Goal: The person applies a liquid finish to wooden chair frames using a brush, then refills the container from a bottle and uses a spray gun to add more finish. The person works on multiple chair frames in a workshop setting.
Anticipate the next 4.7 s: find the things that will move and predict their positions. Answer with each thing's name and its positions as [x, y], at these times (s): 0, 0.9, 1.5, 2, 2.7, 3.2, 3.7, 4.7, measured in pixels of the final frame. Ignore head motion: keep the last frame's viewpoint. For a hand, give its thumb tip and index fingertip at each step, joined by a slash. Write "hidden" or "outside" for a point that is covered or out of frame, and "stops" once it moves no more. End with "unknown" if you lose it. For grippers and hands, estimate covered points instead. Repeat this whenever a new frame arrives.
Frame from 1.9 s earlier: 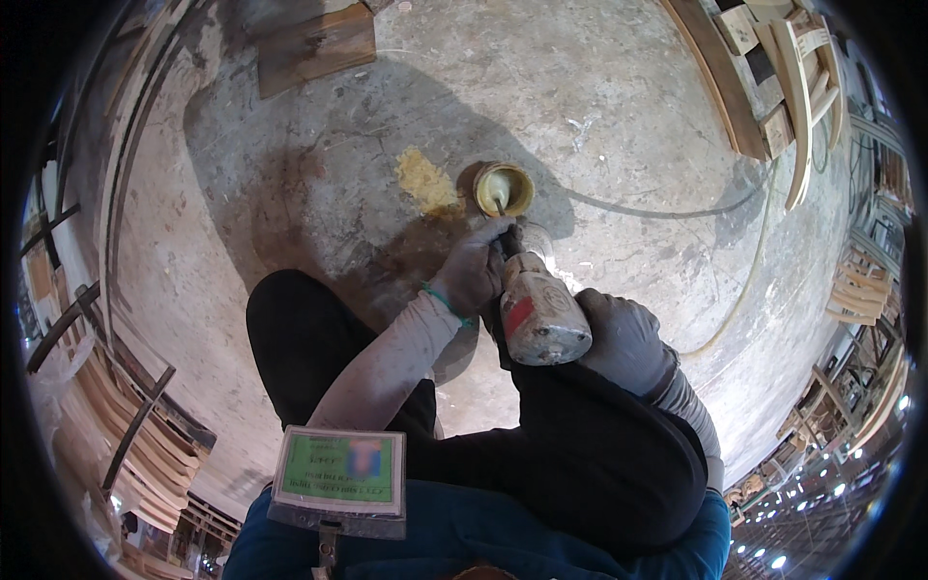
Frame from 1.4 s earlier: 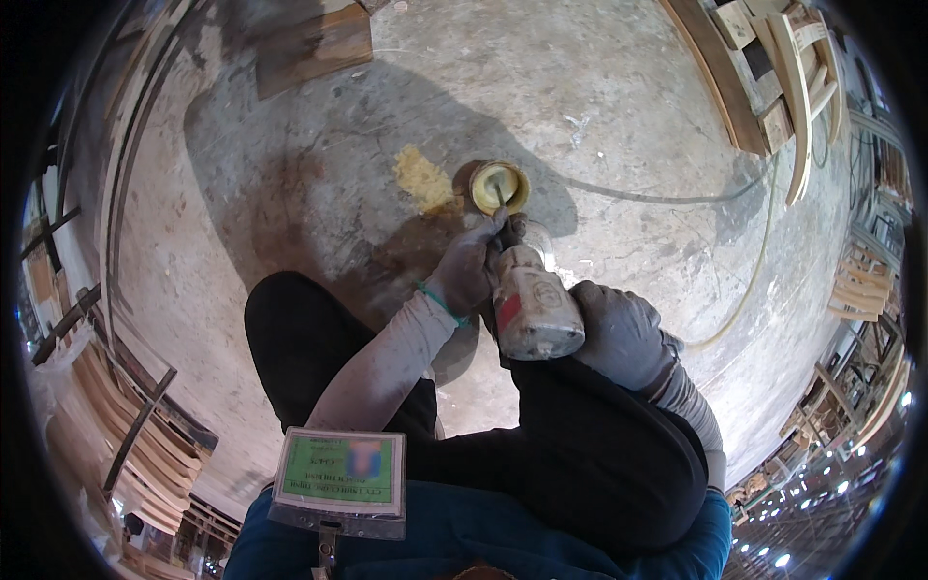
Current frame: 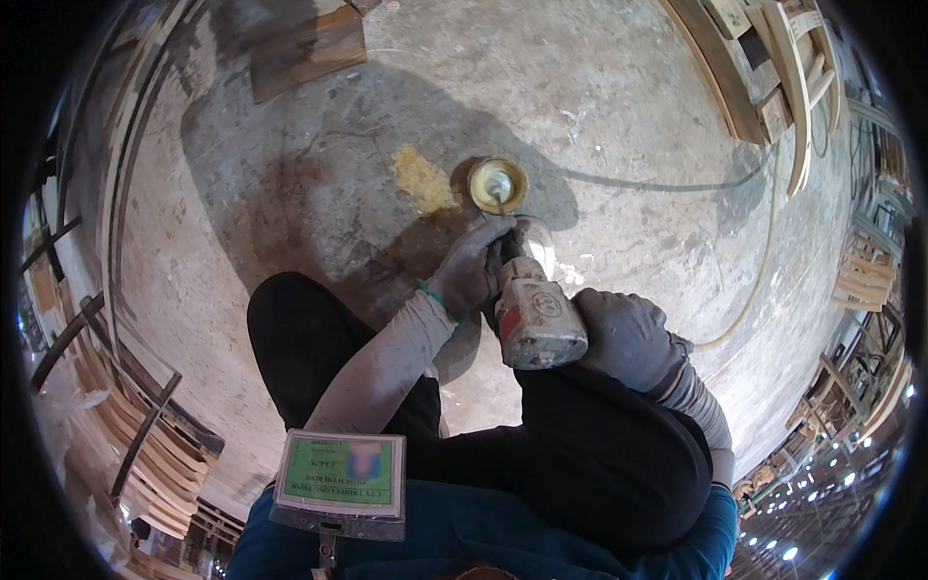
silver pneumatic drill: [538, 313] [533, 305] [532, 311] [511, 304] [524, 312] [526, 314] [523, 306] [539, 313]
left hand: [518, 241]/[526, 221] [496, 206]/[518, 215] [496, 219]/[513, 220] [493, 209]/[517, 219] [496, 213]/[511, 223] [506, 219]/[524, 226] [507, 210]/[525, 222] [517, 215]/[538, 230]
right hand: [559, 348]/[587, 319] [553, 341]/[578, 309] [555, 347]/[577, 315] [559, 332]/[562, 304] [557, 340]/[559, 290] [566, 339]/[568, 297] [563, 333]/[572, 310] [558, 341]/[586, 319]

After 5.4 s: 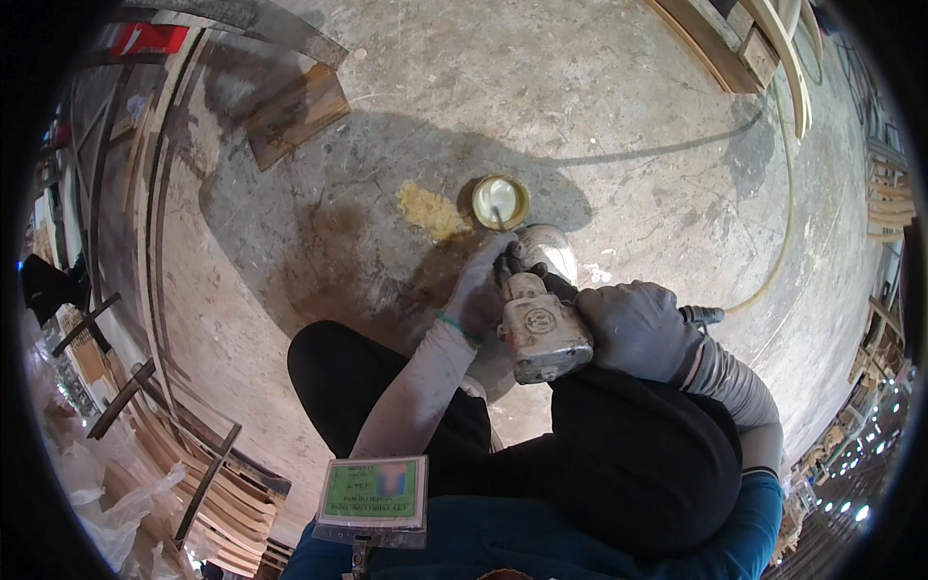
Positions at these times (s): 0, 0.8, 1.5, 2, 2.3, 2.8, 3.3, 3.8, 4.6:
silver pneumatic drill: [545, 328] [556, 330] [546, 327] [544, 314] [554, 319] [564, 323] [568, 323] [587, 321] [595, 184]
T-shaped metal mixing rod: [499, 219] [506, 217] [507, 212] [504, 212] [513, 209] [510, 213] [503, 220] [473, 199] [304, 166]
left hand: [505, 238]/[515, 247] [517, 248]/[528, 243] [509, 227]/[532, 229] [501, 220]/[522, 221] [510, 223]/[535, 227] [515, 229]/[543, 237] [515, 234]/[531, 238] [501, 226]/[528, 224] [325, 177]/[330, 178]
right hand: [576, 349]/[597, 318] [582, 355]/[605, 320] [582, 341]/[602, 316] [573, 343]/[598, 310] [580, 347]/[607, 315] [588, 353]/[614, 321] [592, 355]/[612, 320] [602, 345]/[604, 286] [617, 203]/[625, 170]

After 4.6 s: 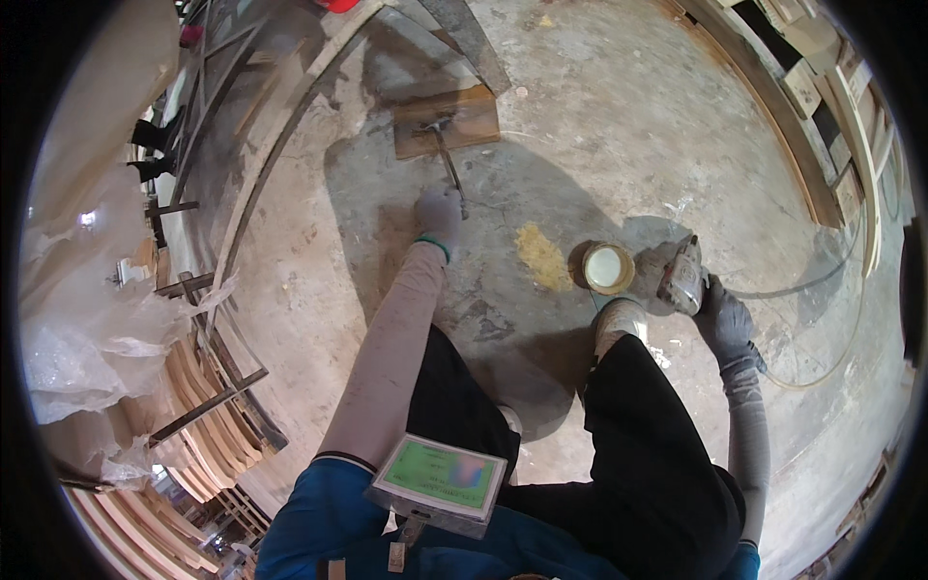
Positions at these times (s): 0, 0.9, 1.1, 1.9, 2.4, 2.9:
silver pneumatic drill: [686, 278] [716, 260] stops
yellowish cup with handle: [606, 268] [612, 263] [608, 253] [788, 458] hidden hidden
left hand: [461, 186]/[464, 189] [593, 299]/[598, 294] [589, 290]/[596, 280] [636, 484]/[655, 434] unknown
right hand: [700, 302]/[716, 274] [615, 316]/[616, 297] [643, 311]/[634, 295] [726, 489]/[727, 481] unknown

